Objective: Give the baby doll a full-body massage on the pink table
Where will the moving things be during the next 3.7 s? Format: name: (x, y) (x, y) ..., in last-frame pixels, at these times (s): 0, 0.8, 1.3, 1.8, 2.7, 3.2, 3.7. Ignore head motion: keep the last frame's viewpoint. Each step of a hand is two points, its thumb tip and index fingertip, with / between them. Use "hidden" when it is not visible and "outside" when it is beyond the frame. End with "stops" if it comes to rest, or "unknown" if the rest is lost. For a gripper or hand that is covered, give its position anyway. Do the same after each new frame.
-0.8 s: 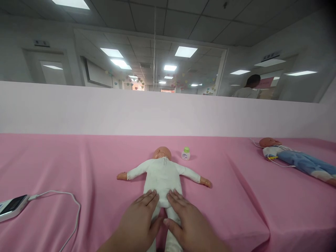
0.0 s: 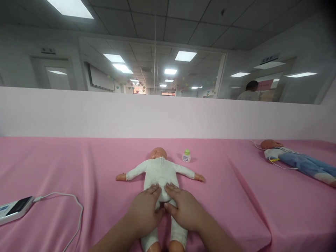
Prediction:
left hand: (162, 210)/(165, 189) (161, 188)/(160, 175) (159, 182)/(160, 180) (159, 180)/(163, 176) (160, 179)/(160, 168) (161, 175)/(159, 162) (160, 180)/(157, 169)
right hand: (167, 206)/(164, 186) (163, 196)/(164, 176) (164, 191)/(162, 182) (165, 182)/(161, 178) (165, 180)/(164, 165) (162, 176)/(166, 161) (162, 182)/(165, 166)

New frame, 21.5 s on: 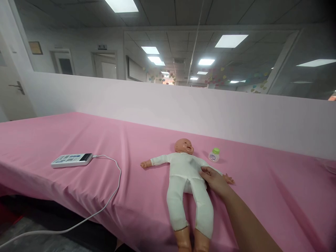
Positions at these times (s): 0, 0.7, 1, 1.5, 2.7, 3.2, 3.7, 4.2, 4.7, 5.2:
right hand: (199, 171)/(198, 170) (199, 170)/(199, 168) (199, 169)/(198, 169) (200, 167)/(201, 159) (196, 169)/(194, 159) (195, 169)/(193, 160) (195, 169)/(193, 158) (195, 168)/(193, 157) stops

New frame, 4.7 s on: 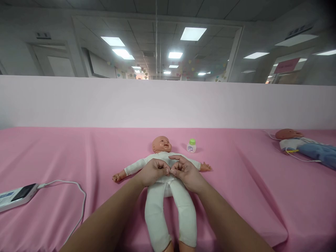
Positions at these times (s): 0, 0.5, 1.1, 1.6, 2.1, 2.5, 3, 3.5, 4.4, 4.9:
baby doll in white onesie: (166, 178) (166, 178) (166, 178) (166, 178) (166, 178) (166, 185) (167, 188) (167, 188) (167, 188) (167, 185)
left hand: (173, 171)/(170, 175) (171, 168)/(168, 173) (156, 144)/(154, 147) (149, 149)/(151, 149) (153, 144)/(152, 142) (157, 143)/(159, 146) (164, 145)/(162, 147) (161, 145)/(160, 145) (160, 146)/(160, 147) (165, 143)/(163, 141)
right hand: (170, 170)/(169, 159) (171, 170)/(170, 156) (181, 155)/(182, 147) (178, 149)/(180, 142) (175, 150)/(175, 144) (175, 146)/(173, 145) (168, 145)/(169, 140) (170, 143)/(169, 141) (178, 143)/(179, 145) unknown

